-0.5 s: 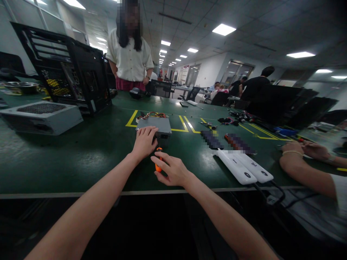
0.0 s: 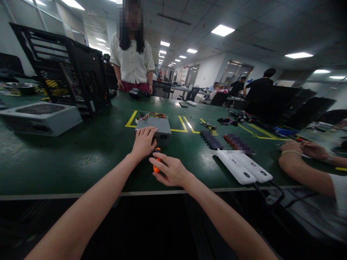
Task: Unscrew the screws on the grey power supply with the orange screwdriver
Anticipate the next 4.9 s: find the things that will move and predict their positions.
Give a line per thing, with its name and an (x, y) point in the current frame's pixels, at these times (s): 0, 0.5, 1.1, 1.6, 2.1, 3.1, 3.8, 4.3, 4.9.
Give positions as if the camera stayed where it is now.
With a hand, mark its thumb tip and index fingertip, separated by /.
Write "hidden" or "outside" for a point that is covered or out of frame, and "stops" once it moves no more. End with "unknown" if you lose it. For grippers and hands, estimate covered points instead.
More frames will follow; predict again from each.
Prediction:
orange and black screwdriver: (157, 159) (157, 159) (159, 159) (159, 158) (159, 159) (159, 159) (160, 158) (163, 147) (160, 145)
right hand: (155, 175)/(150, 161) (154, 176)/(150, 163) (154, 174)/(153, 164) (155, 173)/(153, 161) (155, 174)/(153, 163) (154, 174)/(155, 162) (154, 174)/(155, 162) (158, 157)/(161, 152) (160, 155)/(157, 149)

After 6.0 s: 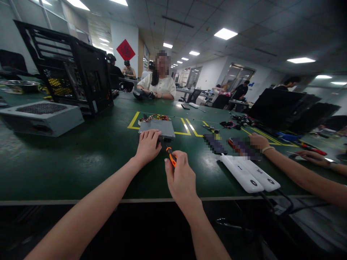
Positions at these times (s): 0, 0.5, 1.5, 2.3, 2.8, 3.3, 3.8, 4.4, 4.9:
orange and black screwdriver: (171, 156) (171, 159) (165, 160) (165, 159) (162, 159) (164, 158) (167, 157) (163, 160) (167, 159)
right hand: (168, 160)/(171, 154) (168, 164)/(171, 156) (167, 167)/(162, 152) (161, 168)/(162, 160) (158, 171)/(160, 161) (159, 170)/(163, 159) (163, 165)/(165, 157) (157, 171)/(163, 159) (160, 168)/(168, 158)

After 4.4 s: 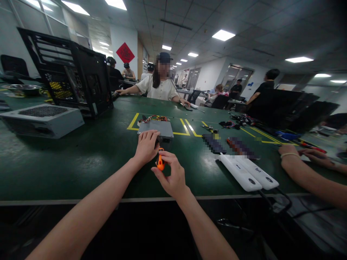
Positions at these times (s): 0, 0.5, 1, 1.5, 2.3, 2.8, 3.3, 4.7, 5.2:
right hand: (155, 170)/(160, 158) (158, 167)/(166, 157) (159, 165)/(161, 157) (164, 165)/(160, 161) (157, 170)/(156, 159) (155, 170)/(156, 159) (158, 169)/(159, 158) (157, 169)/(156, 157) (158, 166)/(156, 157)

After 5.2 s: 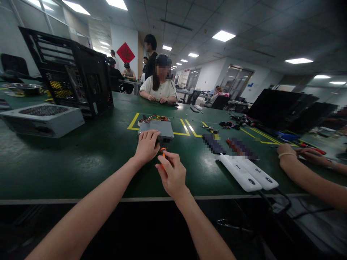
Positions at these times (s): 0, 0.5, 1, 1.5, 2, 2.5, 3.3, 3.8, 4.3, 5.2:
right hand: (158, 166)/(157, 157) (161, 164)/(161, 156) (162, 164)/(162, 156) (163, 162)/(162, 155) (159, 165)/(157, 158) (162, 167)/(160, 158) (159, 164)/(158, 157) (166, 159)/(166, 153) (168, 160)/(166, 151) (170, 161)/(168, 151)

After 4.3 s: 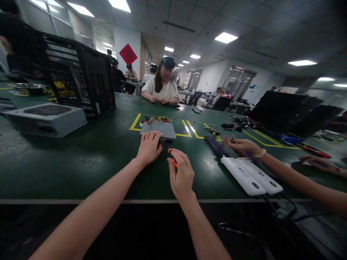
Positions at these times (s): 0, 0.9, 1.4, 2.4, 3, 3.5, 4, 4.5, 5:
right hand: (172, 162)/(170, 152) (173, 163)/(171, 152) (170, 166)/(166, 157) (164, 168)/(157, 161) (169, 166)/(165, 157) (169, 166)/(165, 159) (168, 165)/(165, 159) (166, 166)/(162, 161) (163, 164)/(165, 159)

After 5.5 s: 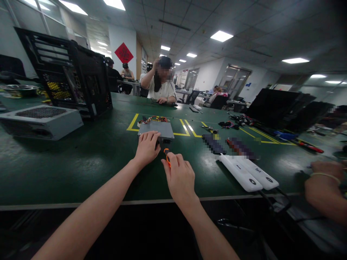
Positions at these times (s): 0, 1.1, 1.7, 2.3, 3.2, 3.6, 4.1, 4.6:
right hand: (163, 161)/(166, 155) (163, 166)/(166, 158) (162, 165)/(164, 159) (168, 165)/(165, 157) (164, 170)/(160, 163) (167, 164)/(163, 161) (165, 168)/(161, 160) (165, 169)/(163, 160)

